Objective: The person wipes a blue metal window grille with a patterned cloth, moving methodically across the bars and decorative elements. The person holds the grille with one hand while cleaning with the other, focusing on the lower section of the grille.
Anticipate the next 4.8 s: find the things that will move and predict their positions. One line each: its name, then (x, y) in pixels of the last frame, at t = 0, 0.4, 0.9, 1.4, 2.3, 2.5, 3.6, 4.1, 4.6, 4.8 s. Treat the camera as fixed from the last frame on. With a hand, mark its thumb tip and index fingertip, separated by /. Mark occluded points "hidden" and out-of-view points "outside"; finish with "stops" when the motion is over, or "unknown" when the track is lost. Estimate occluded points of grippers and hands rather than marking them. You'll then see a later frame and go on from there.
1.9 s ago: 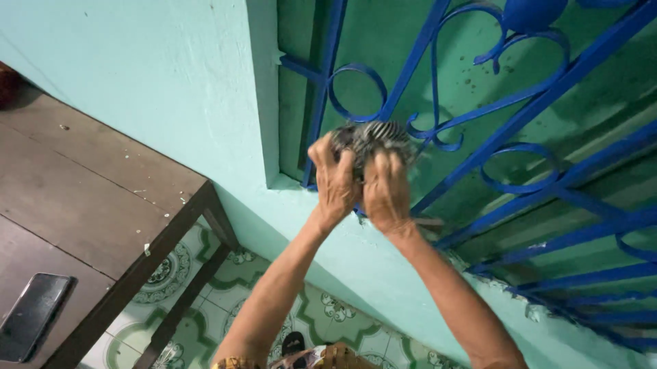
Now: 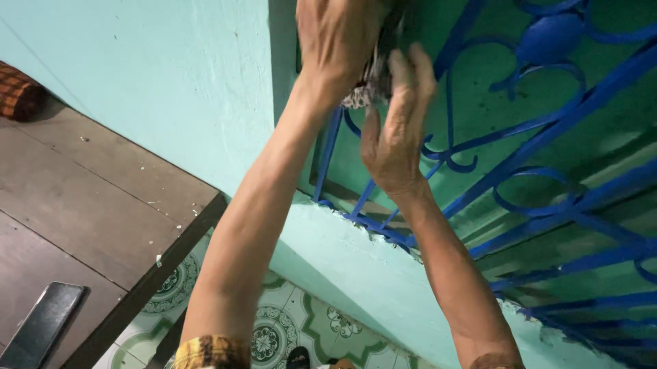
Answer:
black-and-white patterned cloth: (372, 74) (347, 106) (327, 196) (330, 168) (410, 224) (445, 201) (454, 200) (458, 200) (431, 267) (506, 240)
right hand: (369, 99)/(395, 58) (326, 143)/(317, 117) (311, 212)/(316, 201) (333, 162)/(340, 146) (435, 226)/(451, 219) (450, 231)/(465, 214) outside (442, 221)/(453, 221) (420, 277)/(430, 258) (487, 258)/(497, 230)

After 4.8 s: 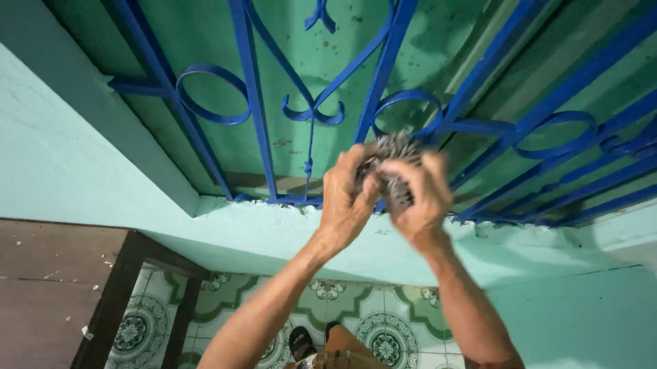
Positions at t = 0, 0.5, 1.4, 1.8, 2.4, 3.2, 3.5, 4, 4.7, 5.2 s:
black-and-white patterned cloth: (394, 164) (416, 120) (403, 171) (398, 190) (640, 13) (391, 196) (395, 233) (506, 121) (521, 127) (530, 130)
left hand: (381, 170)/(385, 153) (363, 137)/(368, 121) (354, 150)/(359, 135) (398, 172)/(402, 148) outside (384, 208)/(394, 198) (390, 227)/(392, 218) (485, 152)/(495, 124) (496, 87)/(494, 57) (496, 86)/(490, 61)
right hand: (380, 189)/(384, 158) (412, 122)/(419, 119) (324, 229)/(327, 227) (399, 197)/(409, 160) outside (385, 208)/(398, 200) (386, 236)/(398, 210) (488, 135)/(488, 119) outside (510, 138)/(510, 148)

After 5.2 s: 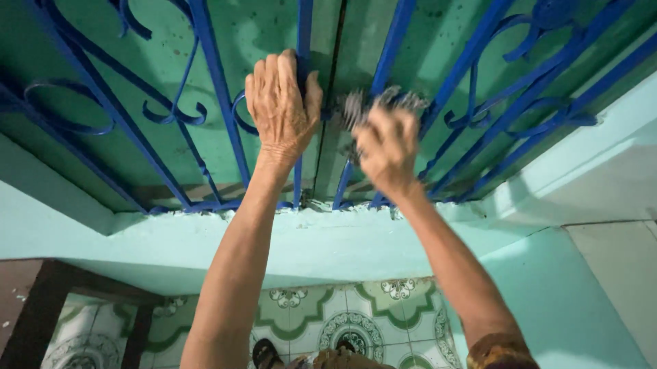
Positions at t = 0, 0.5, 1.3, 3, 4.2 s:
black-and-white patterned cloth: (375, 111) (344, 192) (396, 108) hidden (475, 126)
left hand: (312, 73)/(294, 52) (311, 71)/(291, 41) (309, 69)/(293, 46) (297, 72)/(282, 51) (306, 70)/(293, 51)
right hand: (361, 121)/(362, 130) (348, 203)/(345, 202) (391, 121)/(399, 127) unknown

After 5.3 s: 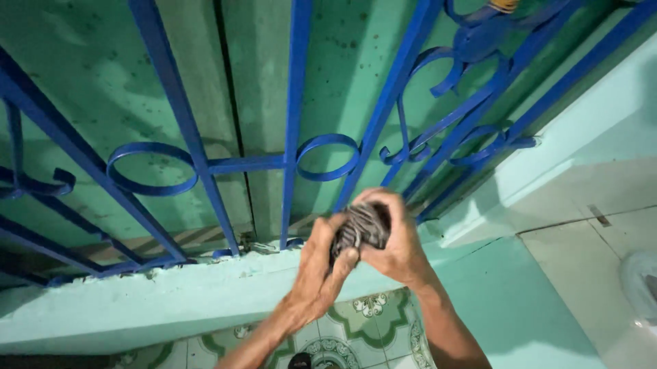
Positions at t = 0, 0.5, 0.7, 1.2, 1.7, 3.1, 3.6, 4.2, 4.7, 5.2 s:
black-and-white patterned cloth: (361, 230) (445, 103) outside (427, 53) (463, 96) (367, 207) (352, 225) (431, 194) (423, 221) (431, 173)
left hand: (354, 245)/(347, 212) (362, 180)/(362, 152) (372, 127)/(377, 92) (374, 115)/(378, 87) (365, 117)/(370, 86) (383, 116)/(392, 82) (384, 115)/(394, 79) (390, 117)/(398, 77) (413, 215)/(412, 197) (434, 195)/(411, 169)
right hand: (353, 250)/(361, 209) (408, 115)/(443, 99) outside (394, 36)/outside (443, 85)/(475, 70) (356, 204)/(372, 191) (339, 226)/(348, 213) (412, 197)/(431, 182) (405, 232)/(419, 196) (419, 192)/(417, 174)

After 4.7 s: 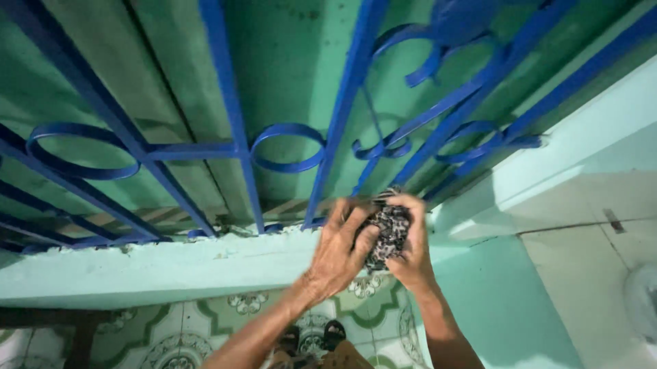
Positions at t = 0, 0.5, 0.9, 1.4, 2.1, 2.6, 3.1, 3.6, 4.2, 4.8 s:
black-and-white patterned cloth: (387, 230) (404, 178) (411, 153) (458, 124) (542, 71) outside (490, 143) (465, 155) (486, 132) (447, 163)
left hand: (375, 223)/(377, 203) (402, 203)/(385, 171) (405, 213)/(400, 193) (324, 11)/outside (295, 5)/outside (265, 6)/outside (267, 14)/outside (274, 18)/outside (280, 25)/outside (273, 21)/outside
right hand: (367, 238)/(389, 201) (388, 197)/(389, 177) (391, 191)/(405, 146) outside (497, 79)/(542, 57) (486, 20)/outside (471, 179)/(472, 160) (453, 171)/(472, 160) (451, 151)/(482, 126) (428, 192)/(437, 163)

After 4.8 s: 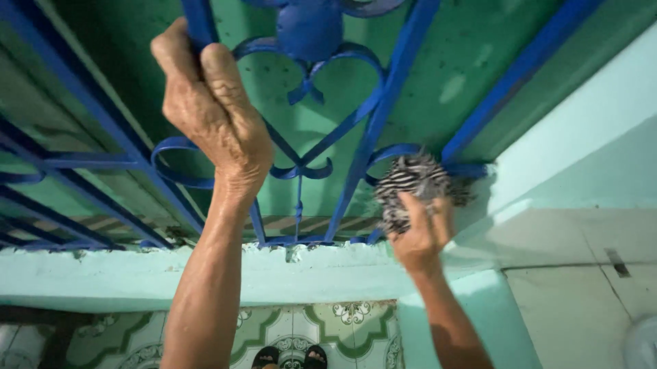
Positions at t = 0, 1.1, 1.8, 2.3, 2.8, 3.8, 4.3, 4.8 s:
black-and-white patterned cloth: (413, 189) (494, 209) (412, 229) (419, 215) (400, 207) (293, 236) (198, 213) (376, 213)
left hand: (209, 53)/(207, 24) (201, 61)/(201, 32) (213, 53)/(212, 23) (215, 58)/(218, 30) (216, 52)/(218, 28) (218, 46)/(209, 21) (197, 36)/(184, 10) (243, 118)/(207, 85)
right hand: (393, 216)/(404, 188) (468, 223)/(480, 216) (386, 238)/(413, 225) (402, 230)/(413, 221) (372, 238)/(399, 203) (303, 251)/(291, 238) (237, 215)/(246, 218) (373, 218)/(401, 206)

